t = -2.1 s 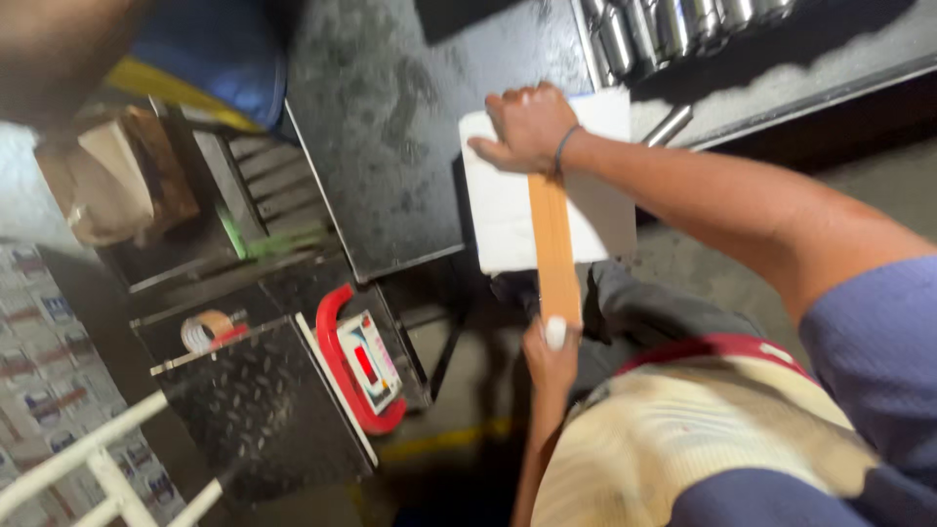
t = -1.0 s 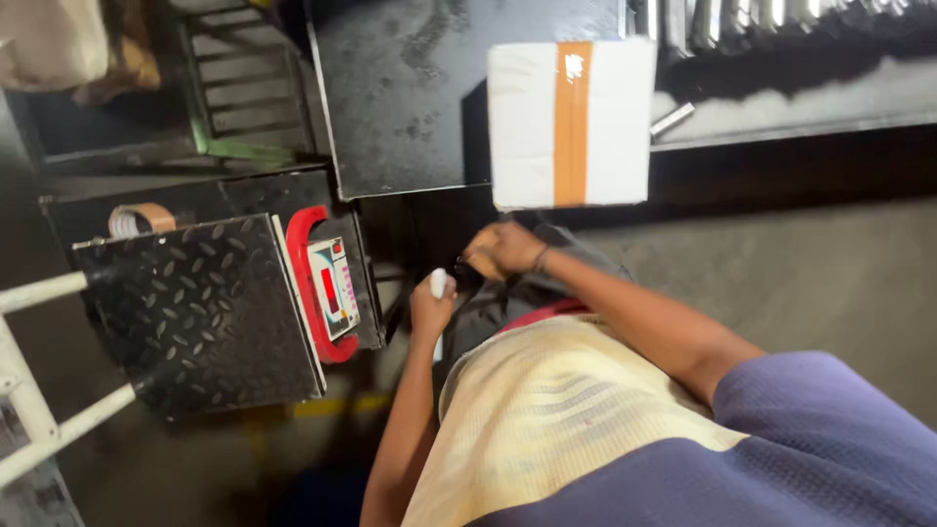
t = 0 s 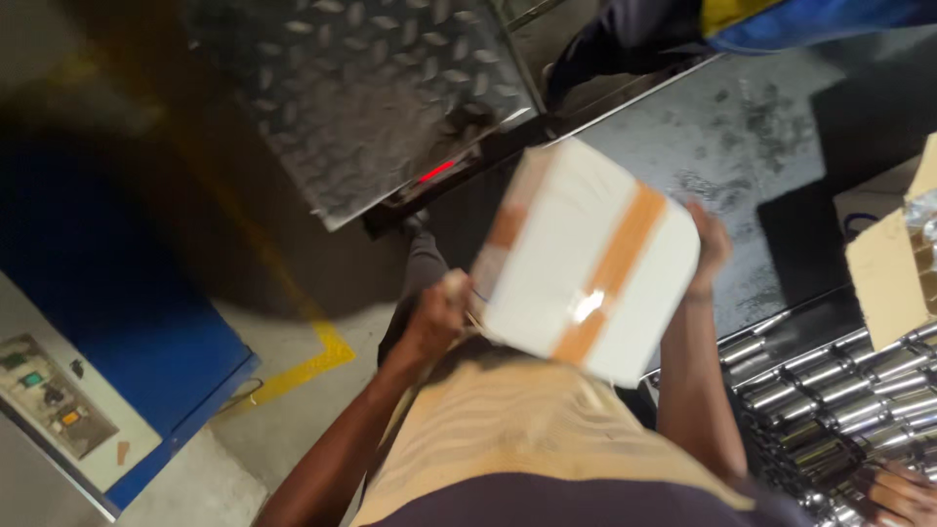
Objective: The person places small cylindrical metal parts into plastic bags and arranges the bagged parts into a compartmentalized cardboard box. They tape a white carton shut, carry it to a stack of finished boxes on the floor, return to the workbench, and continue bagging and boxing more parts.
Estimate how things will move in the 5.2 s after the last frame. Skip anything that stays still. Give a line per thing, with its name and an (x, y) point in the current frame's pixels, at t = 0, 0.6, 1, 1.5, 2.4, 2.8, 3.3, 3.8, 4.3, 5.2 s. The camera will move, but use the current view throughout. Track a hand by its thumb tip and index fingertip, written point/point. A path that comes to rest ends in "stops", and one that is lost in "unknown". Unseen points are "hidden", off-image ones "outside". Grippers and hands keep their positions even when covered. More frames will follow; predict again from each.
white taped carton: (586, 263) (434, 64) (430, 29) (428, 227) outside outside hidden hidden hidden hidden
bundle of plastic bags: (457, 290) (329, 238) (274, 34) (402, 344) outside outside outside outside (297, 475) (409, 251)
left hand: (461, 284)/(468, 286) (335, 210)/(340, 214) (287, 29)/(285, 19) (389, 299)/(396, 291) outside outside outside outside (318, 480)/(308, 478) (448, 241)/(449, 239)
right hand: (701, 208)/(683, 222) (574, 75)/(562, 89) outside (353, 180)/(343, 186) outside outside outside outside outside (674, 326)/(683, 320)

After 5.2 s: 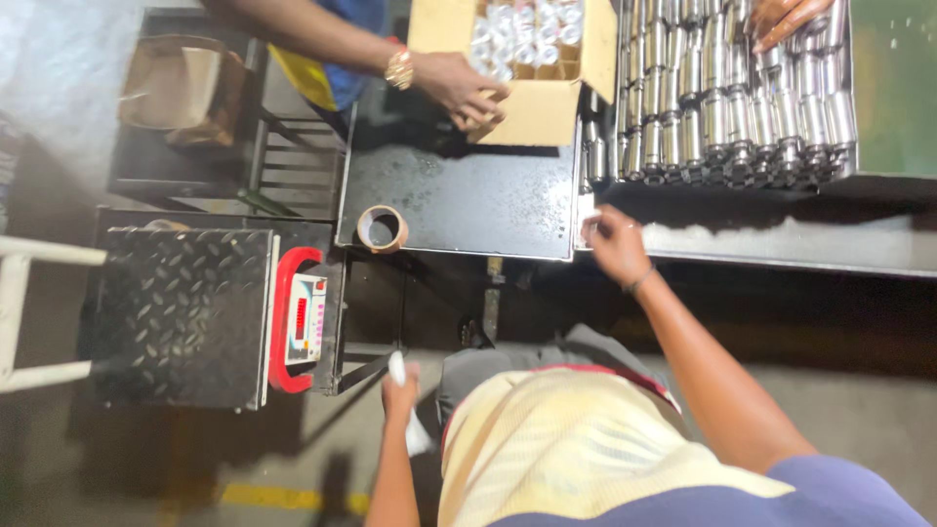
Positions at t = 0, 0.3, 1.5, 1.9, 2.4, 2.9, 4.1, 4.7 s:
bundle of plastic bags: (406, 398) (450, 263) (469, 247) (548, 242) (570, 237) (564, 202) (516, 257) (535, 253)
open cardboard box with dividers: (524, 41) (509, 136) (556, 187) (562, 178) stops
clear plastic bag: hidden hidden hidden hidden (598, 245) (584, 188) (549, 245) hidden
metal cylinder: hidden hidden hidden hidden hidden (735, 158) (553, 252) hidden
left hand: (420, 364)/(422, 362) (464, 259)/(463, 254) (480, 221)/(495, 212) (553, 213)/(561, 211) (597, 223)/(588, 225) (582, 200)/(568, 199) (526, 228)/(532, 232) (535, 218)/(543, 214)
right hand: (586, 235)/(588, 226) (538, 213)/(555, 172) (604, 251)/(620, 225) (611, 214)/(618, 199) (610, 225)/(612, 198) (694, 173)/(718, 178) (556, 262)/(562, 243) (561, 229)/(575, 226)

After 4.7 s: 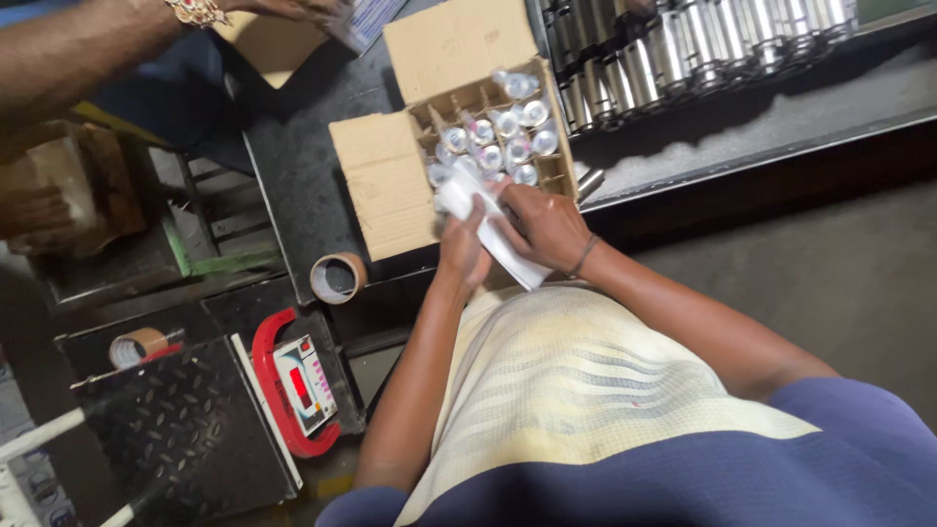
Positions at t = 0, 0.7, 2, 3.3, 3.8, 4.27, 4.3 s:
bundle of plastic bags: (490, 234) (476, 184) (594, 258) (471, 227) (457, 186) (546, 204) (549, 203)
clear plastic bag: (476, 179) (515, 189) (620, 237) hidden hidden hidden hidden
clear plastic bag: hidden hidden hidden (535, 194) (502, 178) (494, 171) (502, 183)
metal cylinder: hidden hidden hidden hidden (640, 77) (565, 197) (563, 190)
left hand: (477, 198)/(486, 185) (498, 186)/(482, 192) (590, 271)/(607, 254) (496, 183)/(496, 181) (484, 186)/(472, 196) (541, 196)/(546, 192) (545, 199)/(550, 198)
right hand: (510, 201)/(524, 192) (636, 87)/(679, 58) (645, 162)/(600, 167) (536, 171)/(540, 169) (616, 116)/(653, 85) (564, 202)/(556, 175) (560, 201)/(551, 171)

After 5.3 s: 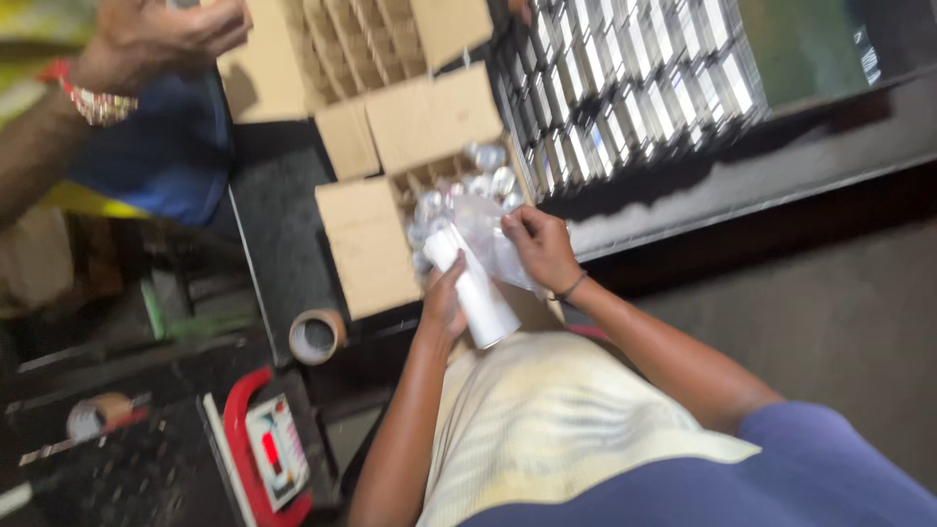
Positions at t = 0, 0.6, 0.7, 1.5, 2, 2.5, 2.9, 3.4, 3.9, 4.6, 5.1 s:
bundle of plastic bags: (470, 285) (452, 236) (457, 237) (475, 240) (466, 247) (479, 281) (457, 306) (485, 285) (462, 279) (441, 251) (451, 248)
clear plastic bag: (495, 239) (487, 237) (495, 240) (511, 240) (506, 240) (521, 278) (528, 237) (526, 248) stops
metal cylinder: hidden hidden hidden (581, 151) (567, 172) (527, 277) (529, 240) (526, 248) stops
clear plastic bag: hidden hidden hidden hidden hidden hidden hidden hidden (520, 255) (472, 243) (486, 241)
left hand: (461, 246)/(465, 242) (466, 241)/(457, 240) (475, 238)/(467, 242) (492, 241)/(483, 240) (484, 242)/(476, 243) (492, 248)/(495, 250) (460, 266)/(460, 272) (466, 252)/(474, 239) (485, 245)/(486, 240) (459, 250)/(447, 254) (471, 243)/(458, 250)
right hand: (498, 241)/(497, 238) (565, 176)/(607, 137) (567, 169)/(605, 139) (564, 177)/(594, 148) (582, 178)/(575, 193) (524, 259)/(510, 248) (526, 238)/(526, 219) (498, 239)/(501, 236) (518, 237)/(519, 232) (538, 182)/(573, 170) (539, 180)/(573, 161)

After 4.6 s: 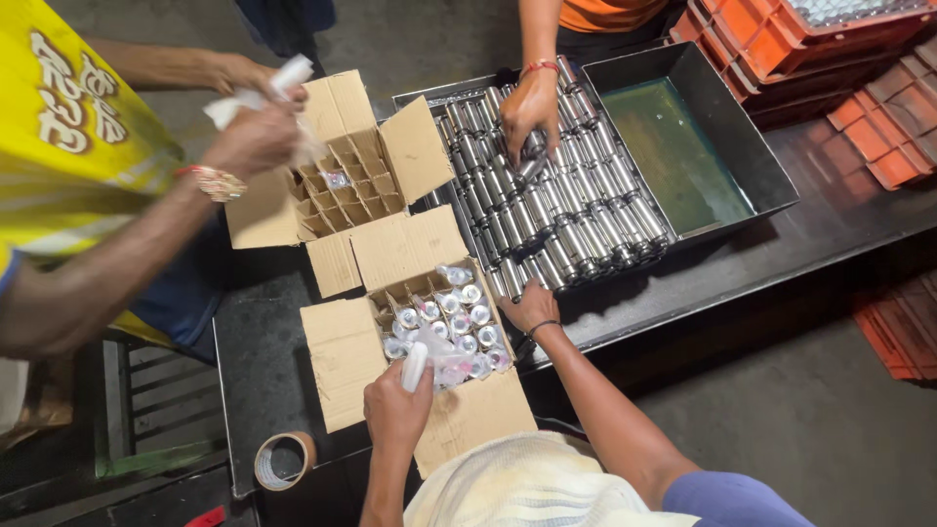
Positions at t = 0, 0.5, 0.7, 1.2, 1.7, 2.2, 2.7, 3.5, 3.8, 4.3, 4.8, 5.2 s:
bundle of plastic bags: (414, 366) (424, 362) (427, 359) (430, 354) (432, 394) (396, 456) (427, 423) (442, 407) (421, 370) (456, 395) (402, 448) (429, 410)
clear plastic bag: (444, 356) (456, 353) (460, 353) (456, 334) (463, 375) (390, 324) (384, 331) stops
metal cylinder: (514, 278) (512, 275) (514, 272) (521, 334) (469, 373) (390, 324) (384, 331) stops
clear plastic bag: hidden hidden hidden hidden hidden hidden (406, 368) (470, 382) (439, 351) (453, 367) (379, 310) (379, 310)
metal cylinder: hidden hidden hidden hidden hidden hidden hidden hidden (572, 249) (465, 348) (379, 310) (379, 310)
left hand: (431, 364)/(420, 369) (442, 356)/(430, 363) (445, 355)/(433, 358) (444, 351)/(435, 351) (439, 359)/(447, 357) (398, 416)/(401, 417) (394, 388)/(399, 372) (457, 368)/(452, 372) (440, 364)/(431, 367) (461, 372)/(460, 367) (391, 406)/(395, 398) (424, 370)/(428, 361)
right hand: (500, 300)/(531, 289) (501, 298)/(530, 281) (504, 289)/(525, 287) (541, 321)/(527, 340) (471, 361)/(462, 351) (385, 334)/(375, 331) (427, 352)/(430, 351) (484, 371)/(468, 337) (567, 269)/(591, 268) (478, 363)/(468, 337) (398, 315)/(389, 284) (454, 350)/(463, 356)

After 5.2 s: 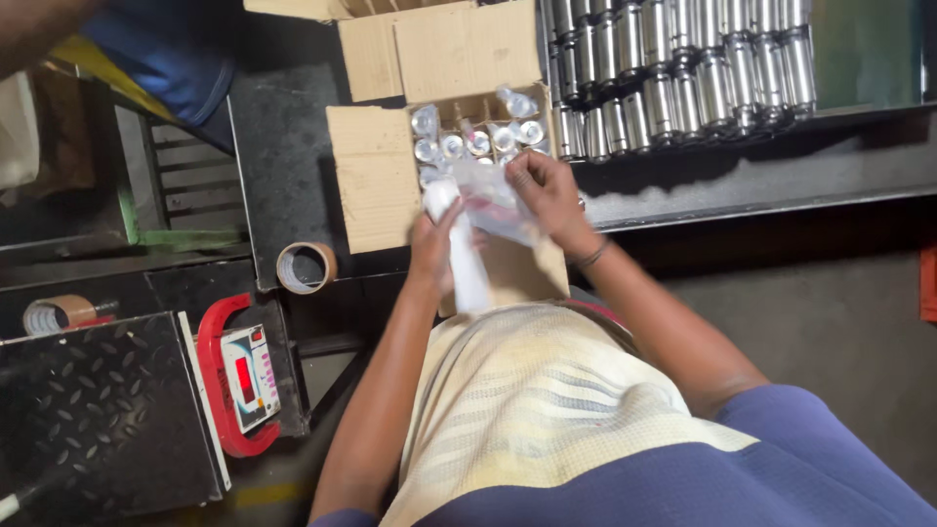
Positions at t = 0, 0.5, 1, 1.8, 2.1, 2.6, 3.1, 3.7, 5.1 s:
bundle of plastic bags: (458, 246) (437, 193) (512, 221) (444, 247) (461, 188) (451, 194) (453, 231) (457, 248) (451, 203)
clear plastic bag: (498, 202) (467, 179) (472, 185) (446, 116) stops
metal cylinder: hidden (656, 105) (523, 204) (446, 116) stops
clear plastic bag: hidden hidden hidden hidden (508, 208) (494, 178) (502, 226) (469, 119) (471, 113)
metal cylinder: hidden hidden hidden hidden hidden (605, 125) (508, 229) (469, 119) (471, 113)
left hand: (461, 203)/(466, 194) (471, 198)/(458, 210) (500, 199)/(501, 197) (438, 221)/(439, 206) (490, 201)/(484, 201) (470, 193)/(459, 197) (452, 183)/(458, 197) (463, 221)/(474, 218) (476, 198)/(466, 206)
right hand: (500, 189)/(507, 198) (616, 146)/(648, 122) (518, 210)/(514, 181) (466, 212)/(475, 186) (508, 214)/(516, 186) (590, 147)/(601, 162) (510, 201)/(506, 175) (486, 157)/(473, 91) (554, 163)/(559, 93)

